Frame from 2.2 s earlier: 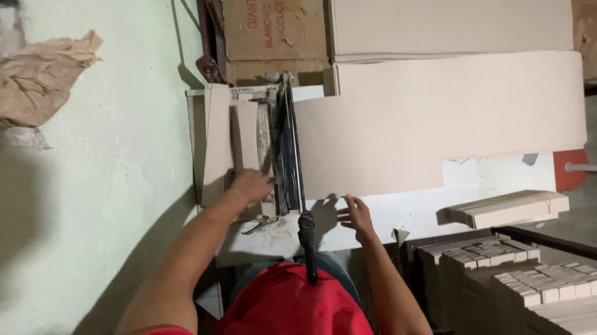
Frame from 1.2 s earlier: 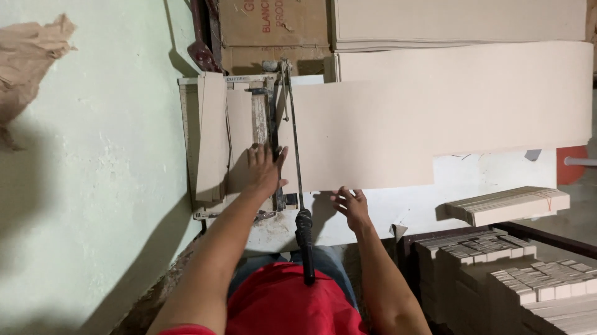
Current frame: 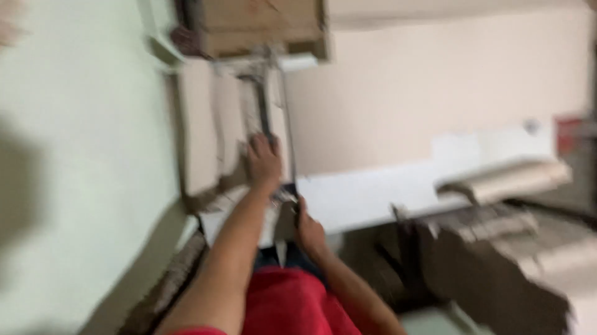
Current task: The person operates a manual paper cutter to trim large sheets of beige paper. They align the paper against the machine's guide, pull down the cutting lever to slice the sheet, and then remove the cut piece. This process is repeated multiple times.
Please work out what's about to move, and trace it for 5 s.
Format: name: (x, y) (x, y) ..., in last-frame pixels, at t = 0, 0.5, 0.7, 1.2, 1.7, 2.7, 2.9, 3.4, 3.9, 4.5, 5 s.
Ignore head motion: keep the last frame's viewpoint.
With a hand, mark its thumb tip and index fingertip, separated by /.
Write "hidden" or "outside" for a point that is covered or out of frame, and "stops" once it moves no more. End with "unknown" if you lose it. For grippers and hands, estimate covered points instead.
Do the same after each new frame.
beige paper sheet: (359, 116) (359, 116) (366, 118) (360, 132) (348, 115) (358, 117) (358, 117) (344, 126) (344, 118) (348, 116) (352, 122)
beige paper strip: (279, 126) (279, 133) (259, 129) (233, 135) (231, 131) (231, 131) (231, 131) hidden hidden hidden hidden
beige paper strip: hidden hidden hidden hidden hidden (282, 132) (252, 134) (232, 127) (232, 127) (232, 127) hidden
beige paper strip: hidden hidden hidden hidden hidden hidden hidden hidden hidden (281, 123) (237, 134)
left hand: (280, 170)/(278, 135) (280, 178)/(284, 174) (254, 180)/(254, 189) (254, 175)/(253, 173) (285, 170)/(276, 131) (276, 151)/(284, 149) (247, 166)/(253, 159) (270, 167)/(271, 146) (278, 173)/(275, 134) (283, 169)/(285, 143) (252, 186)/(251, 185)
right hand: (298, 226)/(305, 198) (333, 193)/(324, 190) (351, 172)/(358, 177) (350, 181)/(352, 187) (333, 169)/(333, 175) (320, 198)/(318, 192) (349, 171)/(355, 174) (337, 180)/(337, 182) (300, 201)/(313, 186) (293, 225)/(313, 196) (357, 167)/(358, 175)

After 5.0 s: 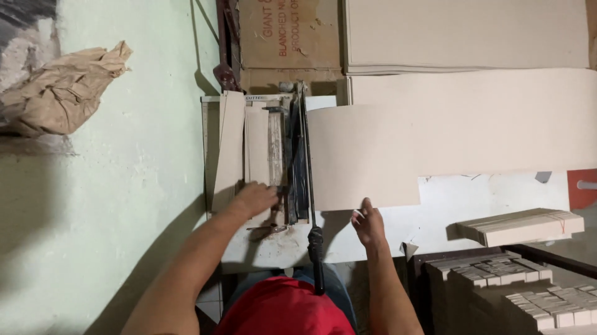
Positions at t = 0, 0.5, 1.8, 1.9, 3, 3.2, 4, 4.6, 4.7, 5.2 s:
beige paper sheet: (364, 156) (350, 157) (355, 157) (355, 157) (342, 153) (342, 152) (343, 157) (349, 158) (345, 166) (334, 153)
beige paper strip: hidden hidden (295, 166) (267, 164) (257, 155) (257, 155) (257, 155) hidden hidden hidden
beige paper strip: hidden hidden hidden hidden hidden hidden (292, 164) (258, 158) stops
left hand: (267, 207)/(266, 206) (298, 193)/(297, 164) (297, 203)/(291, 208) (289, 209)/(284, 212) (296, 194)/(292, 160) (290, 193)/(294, 158) (293, 203)/(289, 209) (257, 192)/(269, 181) (267, 190)/(280, 178) (299, 199)/(294, 164)
right hand: (366, 198)/(367, 206) (344, 206)/(342, 206) (332, 222)/(326, 225) (341, 216)/(340, 220) (334, 201)/(331, 212) (299, 235)/(318, 214) (324, 233)/(321, 220) (364, 204)/(362, 211) (355, 214)/(355, 220) (340, 203)/(339, 206)

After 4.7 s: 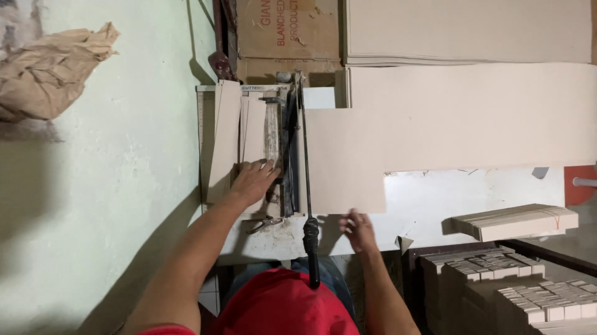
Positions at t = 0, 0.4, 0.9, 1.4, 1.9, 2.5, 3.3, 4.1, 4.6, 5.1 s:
paper cutter lever with black handle: (308, 191) (308, 191) (304, 185) (308, 191) (308, 191) (308, 191) (308, 191) (303, 179) (304, 183) (307, 191)
beige paper sheet: (342, 161) (331, 148) (330, 148) (335, 151) (340, 152) (339, 151) (326, 152) (331, 149) stops
beige paper strip: hidden hidden hidden (298, 155) (266, 167) (253, 155) (252, 145) (252, 145) (252, 145) hidden
beige paper strip: hidden hidden hidden hidden hidden hidden hidden (295, 149) (296, 151) (264, 155)
left hand: (264, 184)/(277, 172) (296, 193)/(291, 158) (286, 192)/(291, 159) (295, 172)/(298, 172) (281, 212)/(275, 215) (257, 197)/(263, 190) (298, 190)/(293, 159) (291, 188)/(290, 156) (288, 188)/(293, 154) (277, 208)/(276, 206)
right hand: (352, 209)/(352, 214) (337, 197)/(336, 201) (296, 240)/(309, 218) (316, 212)/(317, 206) (317, 169)/(309, 169) (352, 194)/(357, 199) (335, 198)/(333, 202) (300, 242)/(313, 218) (299, 243)/(314, 217) (353, 190)/(368, 180)

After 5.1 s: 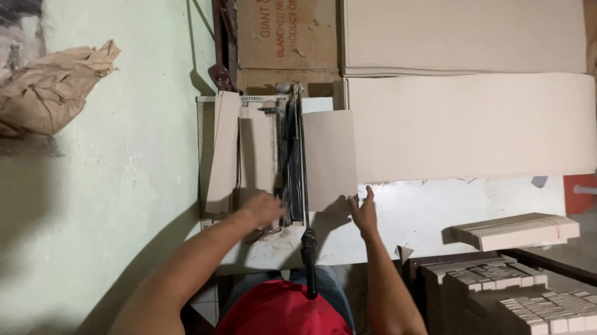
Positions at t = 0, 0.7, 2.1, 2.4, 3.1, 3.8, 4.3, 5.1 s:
paper cutter lever with black handle: (306, 200) (306, 200) (303, 192) (306, 200) (306, 200) (306, 200) (302, 183) (306, 198)
beige paper sheet: (331, 161) (316, 160) (321, 161) (323, 159) (328, 163) (310, 158) (316, 156) (316, 158)
beige paper strip: (263, 163) (251, 156) (251, 156) (251, 156) hidden hidden hidden hidden
beige paper strip: hidden hidden (295, 163) (295, 163) (256, 152) (252, 154) (252, 154) hidden
beige paper strip: hidden hidden hidden hidden hidden hidden (293, 155) (248, 159)
left hand: (275, 215)/(274, 213) (288, 186)/(290, 166) (296, 197)/(291, 158) (297, 187)/(300, 187) (272, 195)/(277, 188) (291, 199)/(291, 162) (289, 201)/(291, 162) (259, 202)/(264, 200)
right hand: (352, 197)/(366, 187) (339, 195)/(343, 186) (296, 251)/(312, 224) (335, 200)/(339, 197) (346, 196)/(347, 191) (323, 197)/(335, 184) (298, 251)/(312, 226) (317, 196)/(335, 183)

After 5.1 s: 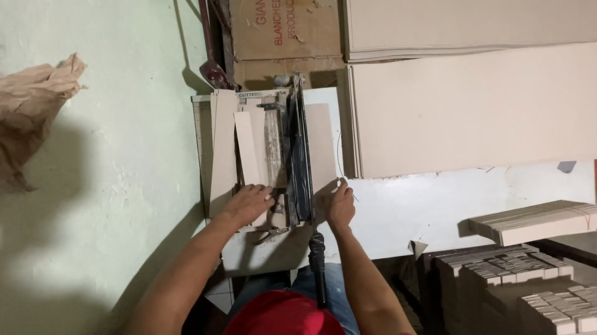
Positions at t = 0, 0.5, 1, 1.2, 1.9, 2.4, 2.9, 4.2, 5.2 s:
paper cutter lever with black handle: (311, 203) (311, 203) (311, 203) (311, 203) (309, 186) (312, 200) (313, 201) (313, 201) (309, 191)
beige paper sheet: (321, 158) (307, 169) (305, 158) (306, 158) (316, 159) (316, 159) (316, 153) (301, 161) (300, 160)
beige paper strip: hidden hidden hidden hidden (298, 159) (301, 157) (260, 173) (253, 156) (253, 156)
left hand: (262, 208)/(268, 205) (263, 187)/(264, 173) (299, 195)/(294, 160) (295, 195)/(291, 160) (297, 195)/(294, 158) (310, 182)/(306, 167) (280, 232)/(277, 235) (281, 200)/(283, 192) (290, 194)/(294, 157)
right hand: (324, 198)/(342, 182) (321, 203)/(322, 198) (321, 190)/(322, 187) (326, 195)/(327, 191) (308, 248)/(318, 225) (303, 252)/(319, 227) (315, 186)/(329, 181) (315, 183)/(314, 173) (301, 267)/(321, 232)

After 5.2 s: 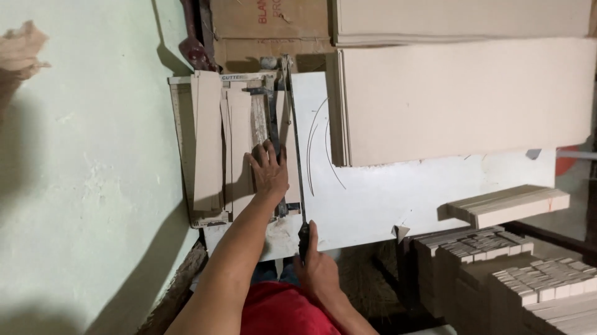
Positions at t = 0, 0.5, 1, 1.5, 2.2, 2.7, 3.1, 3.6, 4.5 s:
beige paper sheet: (290, 149) (291, 150) (258, 161) (238, 156) stops
long beige paper sheet: (470, 100) (470, 100) (470, 100) (470, 100) (470, 100) (485, 102) (508, 106) (486, 131) (438, 142)
left hand: (279, 184)/(283, 145) (292, 185)/(291, 147) (287, 207)/(279, 208) (246, 181)/(253, 173) (353, 173)/(352, 159) (364, 165)/(347, 161) (378, 165)/(375, 166) (335, 231)/(333, 222) (280, 212)/(278, 199)
right hand: (294, 258)/(313, 222) (301, 261)/(326, 222) (336, 264)/(347, 237) (370, 290)/(377, 280) (405, 241)/(407, 230) (432, 217)/(428, 210) (436, 188)/(425, 187) (426, 189)/(421, 195) (340, 194)/(334, 200)

